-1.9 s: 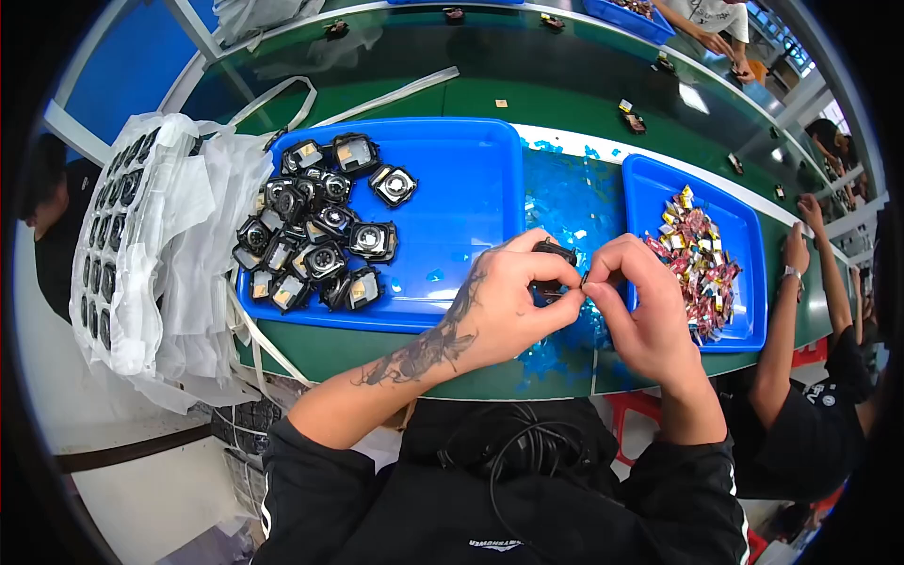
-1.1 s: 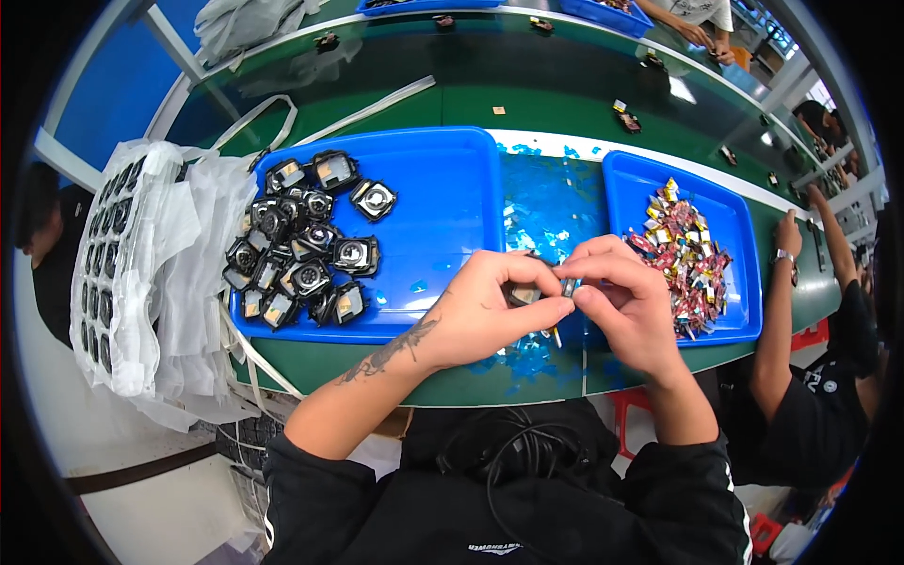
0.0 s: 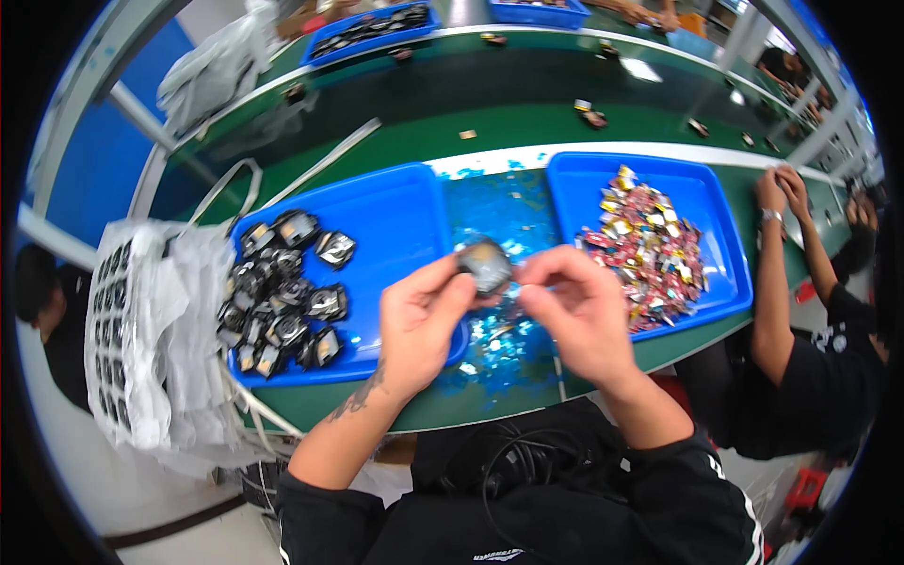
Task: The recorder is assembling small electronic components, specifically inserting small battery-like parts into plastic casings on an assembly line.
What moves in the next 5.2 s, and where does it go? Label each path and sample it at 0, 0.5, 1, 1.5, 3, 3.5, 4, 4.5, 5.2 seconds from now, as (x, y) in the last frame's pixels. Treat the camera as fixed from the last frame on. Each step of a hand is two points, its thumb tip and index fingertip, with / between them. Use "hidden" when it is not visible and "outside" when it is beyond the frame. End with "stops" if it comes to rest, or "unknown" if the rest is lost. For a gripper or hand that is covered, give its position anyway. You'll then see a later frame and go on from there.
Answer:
black plastic casing: (484, 266) (438, 288) (455, 283) hidden (479, 296) (485, 288) (480, 291) (468, 292) (439, 164)
red circuit board with battery: (508, 314) (474, 326) (457, 308) (472, 311) (503, 331) (497, 311) (490, 315) (477, 313) (448, 180)
black plastic casing: (335, 249) (335, 249) (335, 249) (335, 249) (335, 249) (335, 249) (335, 249) (335, 249) (351, 230)
left hand: (475, 286)/(485, 253) (485, 284)/(486, 257) (500, 302)/(507, 259) unknown
right hand: (520, 294)/(523, 281) (528, 315)/(525, 295) (519, 295)/(521, 282) (519, 296)/(523, 284) (548, 304)/(551, 299) (537, 311)/(551, 280) (535, 308)/(553, 276) (529, 308)/(532, 263) (501, 160)/(500, 136)

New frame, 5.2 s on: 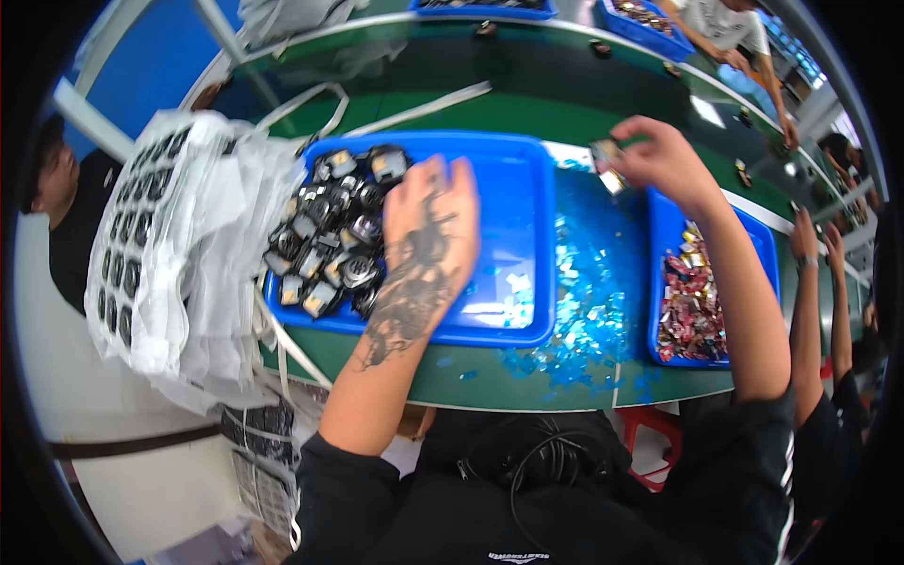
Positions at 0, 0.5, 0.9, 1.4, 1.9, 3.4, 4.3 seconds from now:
black plastic casing: (606, 155) (668, 138) stops
red circuit board with battery: (612, 174) (674, 147) stops
black plastic casing: (468, 185) (484, 175) (542, 227) (558, 246) (566, 261) (556, 249) (587, 289)
red circuit board with battery: hidden hidden hidden (698, 242) (601, 275) (591, 280) (592, 309)
left hand: (464, 199)/(455, 166) (476, 177)/(476, 144) (531, 216)/(548, 207) (573, 268)/(584, 251) (598, 284)/(597, 282) (587, 285)/(585, 273) (573, 291)/(583, 235)
right hand: (613, 167)/(614, 144) (639, 134)/(639, 120) (681, 277)/(685, 263) (709, 235)/(706, 229) (633, 302)/(628, 289) (623, 290)/(631, 284) (594, 316)/(600, 302)

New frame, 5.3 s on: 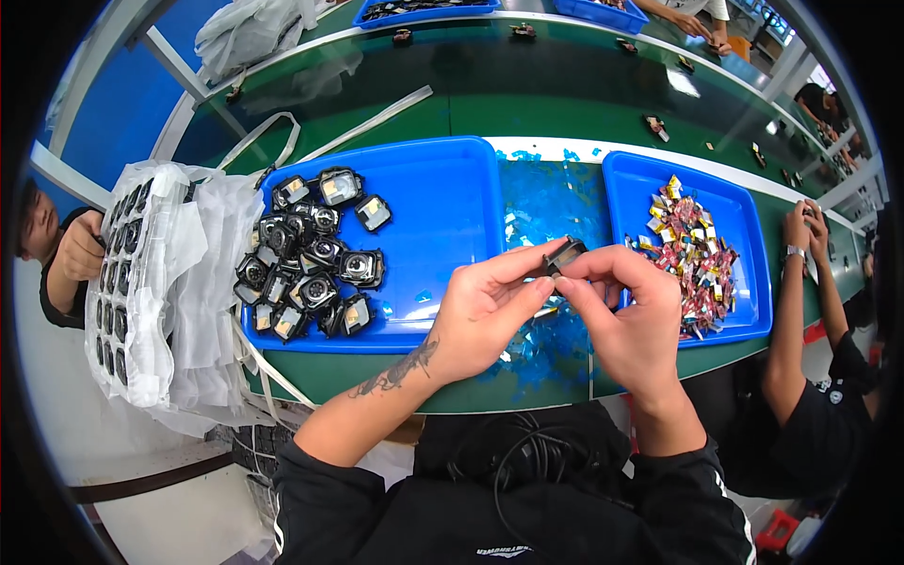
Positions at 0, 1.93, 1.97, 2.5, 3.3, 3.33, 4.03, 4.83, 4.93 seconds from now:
black plastic casing: (564, 256) (559, 269) (558, 269) (552, 270) (567, 118) (567, 119) (614, 124) stops
red circuit board with battery: (551, 294) (569, 289) (565, 289) (545, 282) (556, 113) (556, 115) (604, 116) stops
black plastic casing: (373, 213) (373, 213) (373, 213) (373, 213) (398, 220) (399, 220) (468, 234) (487, 228) (514, 243)
red circuit board with battery: hidden hidden hidden hidden hidden hidden hidden (653, 248) (612, 286)
left hand: (547, 288)/(560, 240) (558, 301)/(569, 277) (558, 300)/(570, 268) (558, 305)/(571, 248) (396, 221)/(401, 202) (397, 221)/(400, 199) (472, 221)/(468, 211) (514, 253)/(525, 235) (546, 278)/(554, 253)
right hand: (567, 284)/(574, 276) (584, 301)/(600, 289) (586, 301)/(601, 289) (570, 294)/(590, 273) (561, 130)/(580, 113) (563, 129)/(582, 113) (647, 256)/(647, 236) (661, 237)/(662, 223) (633, 261)/(634, 249)

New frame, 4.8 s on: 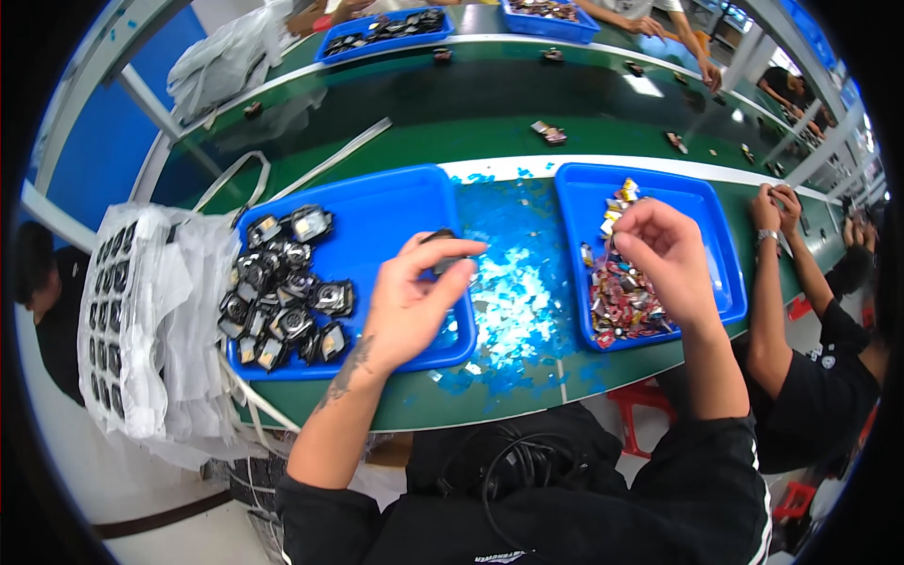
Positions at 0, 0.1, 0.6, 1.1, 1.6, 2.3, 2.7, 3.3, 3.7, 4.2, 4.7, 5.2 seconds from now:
black plastic casing: (442, 250) (466, 262) (472, 283) (479, 283) (485, 269) (507, 269) (511, 270) (507, 263) (509, 287) (520, 295) (520, 290) (516, 168)
red circuit board with battery: (610, 251) (569, 293) (508, 290) (511, 289) (525, 307) (508, 301) (513, 313) (526, 309) (539, 315) (530, 309) (522, 310) (527, 181)
left hand: (473, 271)/(483, 253) (506, 292)/(511, 267) (517, 307)/(515, 294) (519, 303)/(520, 303) (492, 287)/(499, 241) (507, 302)/(519, 251) (510, 306)/(521, 256) (502, 302)/(530, 276) (521, 317)/(528, 297) (523, 319)/(537, 287) (521, 312)/(535, 271) (370, 295)/(370, 254)
right hand: (617, 240)/(618, 226) (589, 266)/(589, 255) (526, 285)/(529, 276) (554, 282)/(545, 268) (542, 295)/(542, 277) (523, 290)/(524, 277) (521, 290)/(529, 280) (551, 305)/(550, 289) (556, 297)/(555, 301) (542, 311)/(554, 279) (533, 307)/(553, 275) (529, 171)/(528, 139)

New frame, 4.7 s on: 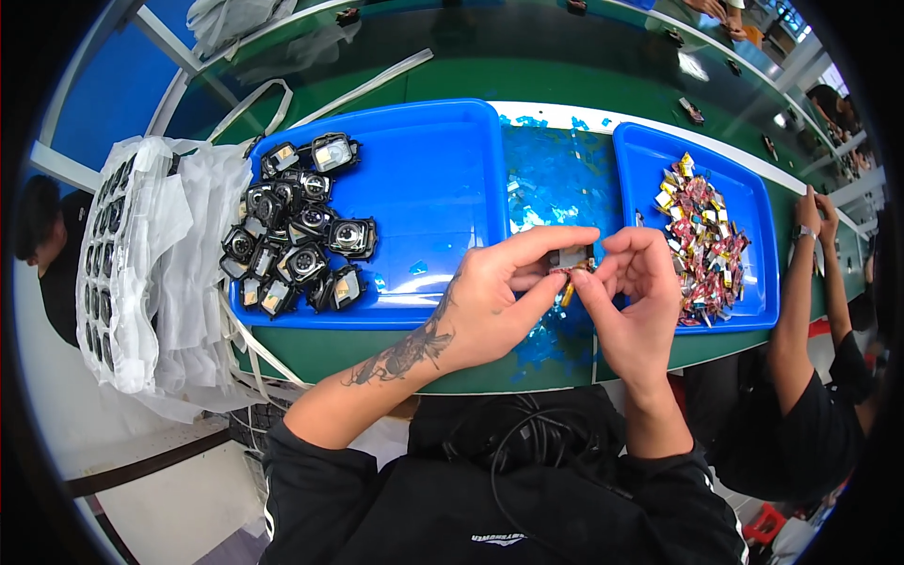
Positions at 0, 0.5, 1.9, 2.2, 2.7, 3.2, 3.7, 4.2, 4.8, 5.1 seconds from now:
black plastic casing: (571, 257) (565, 118) (639, 95) stops
red circuit board with battery: (569, 281) (575, 134) (644, 99) stops
black plastic casing: (352, 237) hidden (533, 237) (539, 227) (522, 213) (542, 244) (533, 239) (550, 231) (559, 223) (569, 238)
red circuit board with battery: hidden hidden hidden hidden (618, 276) (572, 282) (570, 265) (560, 274) (557, 259) (561, 262)
left hand: (562, 281)/(583, 237) (390, 241)/(394, 196) (516, 222)/(537, 217) (528, 221)/(543, 200) (553, 249)/(567, 213) (569, 297)/(566, 283) (562, 281)/(561, 276) (542, 251)/(558, 196) (548, 259)/(565, 207) (549, 268)/(569, 211)
right hand: (573, 276)/(600, 244) (579, 125)/(582, 91) (685, 220)/(692, 210) (700, 228)/(708, 223) (671, 261)/(664, 251) (585, 269)/(590, 261) (586, 268)/(572, 241) (573, 254)/(572, 237) (564, 245)/(568, 233) (569, 245)/(591, 243)

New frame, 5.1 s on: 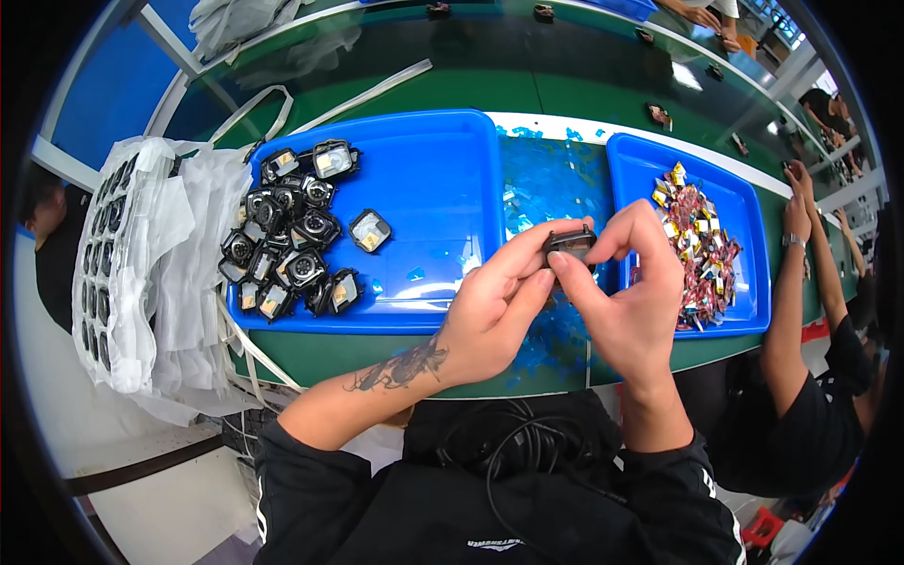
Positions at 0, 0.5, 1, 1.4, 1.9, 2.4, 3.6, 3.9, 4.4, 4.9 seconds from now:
black plastic casing: (571, 247) (556, 228) (556, 257) (563, 256) (553, 244) (554, 90) (598, 95) stops
red circuit board with battery: (560, 271) (566, 276) (553, 293) (557, 283) (546, 273) (547, 79) (591, 85) stops
black plastic casing: (370, 230) (370, 230) (370, 230) (370, 230) (370, 230) (370, 230) (536, 239) (514, 236) (504, 223) (522, 225)
red circuit board with battery: hidden hidden hidden hidden hidden hidden (536, 274) (549, 261) (528, 256) (564, 278)
left hand: (549, 277)/(569, 222) (540, 275)/(576, 249) (556, 299)/(575, 267) (547, 291)/(577, 233) (537, 274)/(544, 192) (370, 232)/(376, 195) (565, 294)/(567, 265) (543, 270)/(542, 251) (541, 243)/(549, 245) (516, 240)/(519, 181)
right hand: (569, 255)/(590, 253) (579, 279)/(585, 264) (579, 286)/(591, 266) (572, 272)/(597, 260) (558, 263)/(580, 215) (556, 101)/(569, 82) (578, 270)/(580, 256) (561, 251)/(570, 247) (582, 247)/(577, 222) (585, 251)/(579, 236)

